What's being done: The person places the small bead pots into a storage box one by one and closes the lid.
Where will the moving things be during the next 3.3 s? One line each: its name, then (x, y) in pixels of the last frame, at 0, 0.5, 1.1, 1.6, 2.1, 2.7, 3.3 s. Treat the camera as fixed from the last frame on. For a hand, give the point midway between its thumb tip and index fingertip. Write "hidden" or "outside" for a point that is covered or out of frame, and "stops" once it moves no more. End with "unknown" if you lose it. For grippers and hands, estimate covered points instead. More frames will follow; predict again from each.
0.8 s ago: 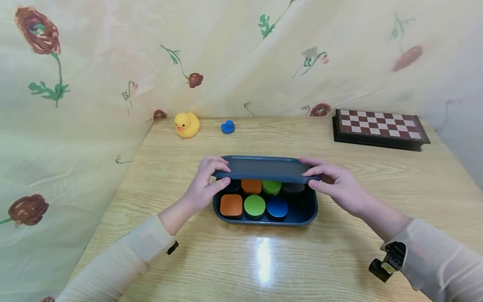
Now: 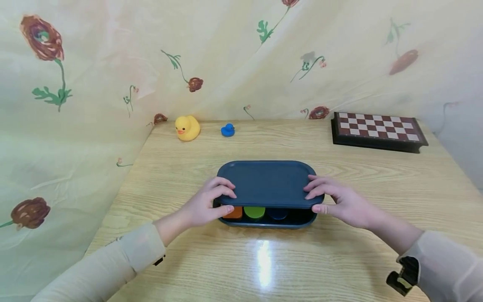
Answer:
dark blue box lid: (267, 184) (266, 191) stops
left hand: (241, 205) (242, 218) (241, 221) (240, 205) (233, 188) (232, 190) (236, 187)
right hand: (317, 204) (315, 221) (313, 228) (311, 201) (313, 192) stops

